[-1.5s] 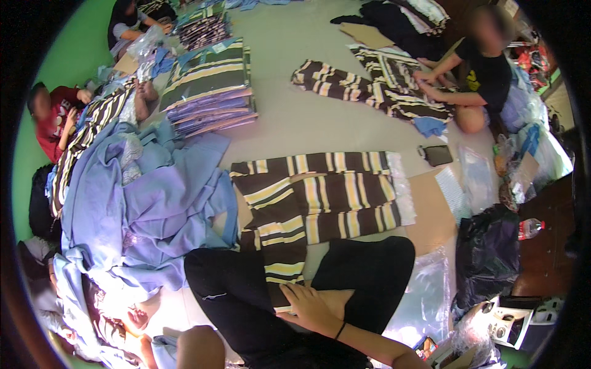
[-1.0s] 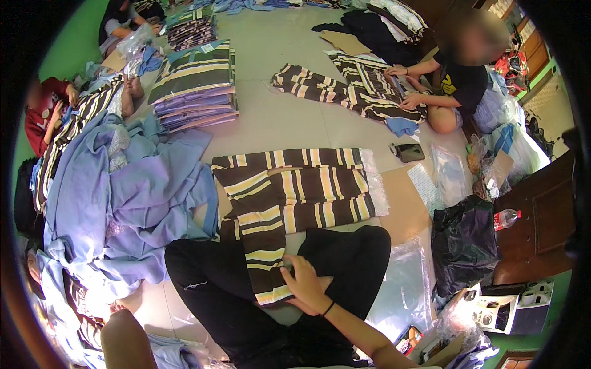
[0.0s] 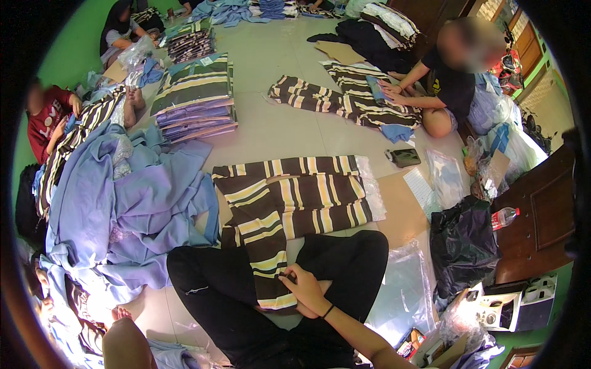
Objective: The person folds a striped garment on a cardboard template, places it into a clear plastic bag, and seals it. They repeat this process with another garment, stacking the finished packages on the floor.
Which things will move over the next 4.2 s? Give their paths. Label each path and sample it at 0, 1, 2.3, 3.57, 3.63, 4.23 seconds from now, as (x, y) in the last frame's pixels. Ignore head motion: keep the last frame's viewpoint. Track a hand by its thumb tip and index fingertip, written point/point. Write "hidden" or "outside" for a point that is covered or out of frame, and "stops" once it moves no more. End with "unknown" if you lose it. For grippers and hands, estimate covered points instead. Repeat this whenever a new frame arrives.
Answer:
brown striped garment with blue collar: (286, 203) (287, 202) (288, 202) (284, 208) (284, 209) (277, 211)
left hand: outside outside outside/(208, 366) (274, 300)/(270, 296) stops
right hand: (281, 278)/(288, 273) (281, 277)/(287, 273) (282, 280)/(285, 276) (378, 330)/(389, 329) (375, 326)/(386, 322) (291, 311)/(290, 304)

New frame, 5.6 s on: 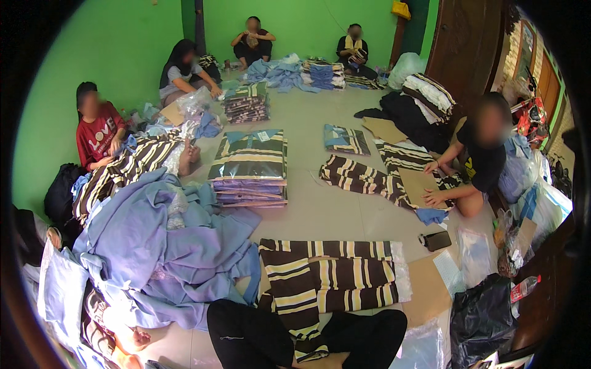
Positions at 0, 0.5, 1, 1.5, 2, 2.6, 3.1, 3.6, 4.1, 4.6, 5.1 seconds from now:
left hand: (307, 368)/(305, 368) outside outside outside (295, 365)/(299, 366) (293, 364)/(296, 355) (304, 362)/(297, 354) outside/(300, 364) (280, 368)/(283, 365) (281, 331)/(275, 322) (280, 241)/(272, 239)
right hand: outside outside outside outside outside/(304, 362) (295, 368)/(296, 353) outside/(315, 362) (316, 363)/(303, 359) (318, 367)/(322, 364) (308, 339)/(312, 329) (298, 233)/(302, 222)

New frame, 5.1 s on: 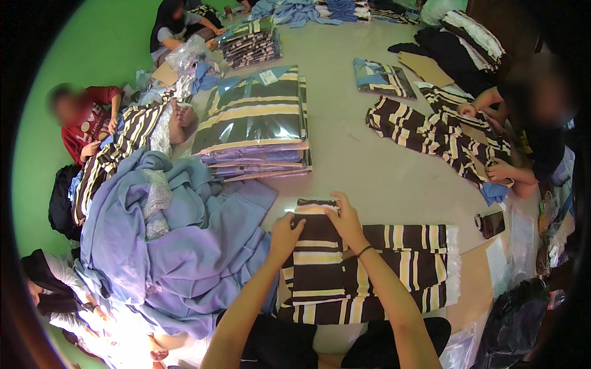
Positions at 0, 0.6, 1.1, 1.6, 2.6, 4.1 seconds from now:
brown striped garment with blue collar: (356, 271) (356, 273) (365, 271) (367, 270) (352, 247) (354, 264)
left hand: (304, 223)/(294, 219) (304, 245)/(295, 229) (340, 265)/(336, 246) (431, 236)/(433, 222) (300, 264)/(306, 255) (344, 229)/(339, 209)
right hand: (328, 212)/(334, 195) (308, 234)/(305, 224) (449, 261)/(453, 254) (437, 298)/(435, 301) (380, 273)/(386, 254) (376, 228)/(390, 207)

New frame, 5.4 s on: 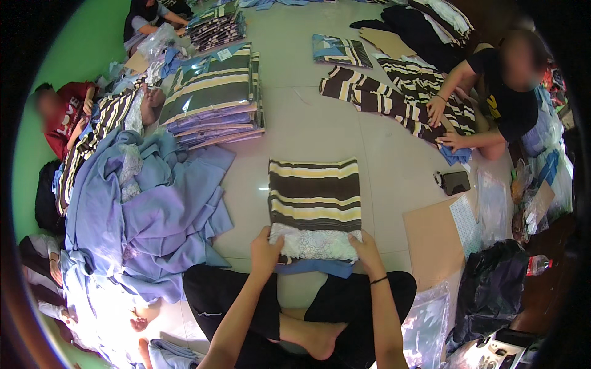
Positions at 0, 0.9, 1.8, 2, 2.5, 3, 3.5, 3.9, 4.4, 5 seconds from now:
brown striped garment with blue collar: (315, 212) (329, 217) (330, 223) (331, 223) (307, 228) (306, 225) (310, 226) stops
left hand: (281, 237)/(274, 231) (332, 244)/(316, 223) (287, 285)/(303, 270) (286, 277)/(304, 270) (298, 284)/(312, 280) (315, 250)/(320, 244) (284, 279)/(289, 263) (306, 240)/(299, 237) (304, 276)/(303, 264) (296, 262)/(308, 253)
right hand: (349, 235)/(347, 233) (331, 249)/(332, 243) (331, 256)/(328, 241) (328, 255)/(326, 242) (315, 265)/(314, 242) (306, 265)/(307, 241) (312, 261)/(313, 236) (313, 260)/(313, 239) (311, 259)/(311, 239) (308, 258)/(312, 236)

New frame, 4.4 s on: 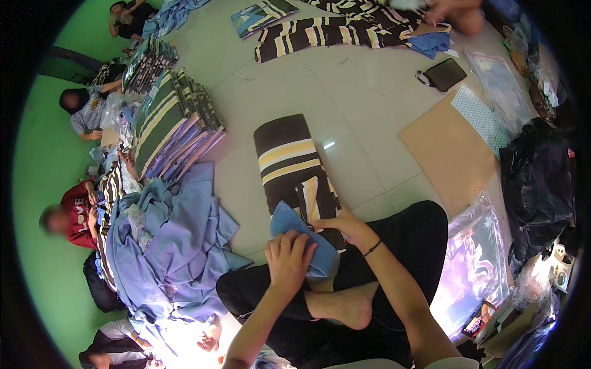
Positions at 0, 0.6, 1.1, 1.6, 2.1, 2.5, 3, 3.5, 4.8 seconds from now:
brown striped garment with blue collar: (297, 192) (300, 193) (299, 196) (291, 196) (310, 186) (297, 192) (289, 199) (299, 193) (293, 219)
left hand: (313, 247)/(303, 236) (299, 236)/(307, 223) (303, 236)/(307, 226) (304, 229)/(265, 212) (281, 240)/(287, 230) (300, 234)/(293, 223) (289, 237)/(275, 210) (267, 212)/(276, 208) (266, 241)/(290, 234)
right hand: (312, 227)/(310, 206) (311, 227)/(310, 202) (312, 229)/(309, 206) (308, 233)/(307, 208) (329, 223)/(318, 211) (319, 232)/(312, 217) (318, 240)/(309, 219) (318, 230)/(312, 210) (315, 250)/(306, 235)

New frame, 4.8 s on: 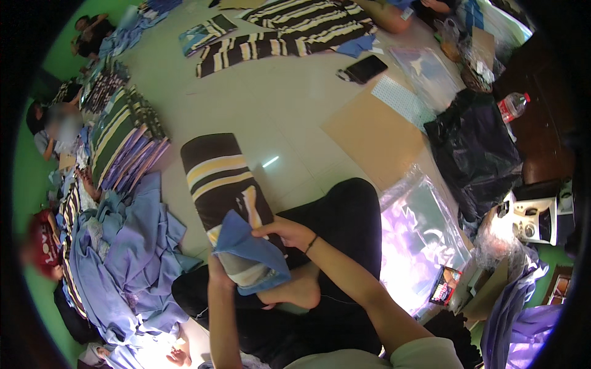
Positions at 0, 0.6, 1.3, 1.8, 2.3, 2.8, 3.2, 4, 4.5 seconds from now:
brown striped garment with blue collar: (231, 210) (245, 227) hidden hidden hidden hidden hidden (251, 219) (269, 172)
clear plastic bag: (420, 240) (420, 240) (414, 243) (418, 245) (417, 242) (416, 238) (421, 236) (337, 201) (244, 244)
left hand: (209, 234)/(231, 226) (407, 230)/(399, 205) (384, 235)/(383, 224) (390, 228)/(386, 216) (388, 225)/(389, 226) (428, 250)/(430, 247) (432, 244)/(429, 243) (230, 200)/(249, 189) (168, 285)/(172, 282)
right hand: (253, 234)/(244, 224) (254, 253)/(249, 231) unknown

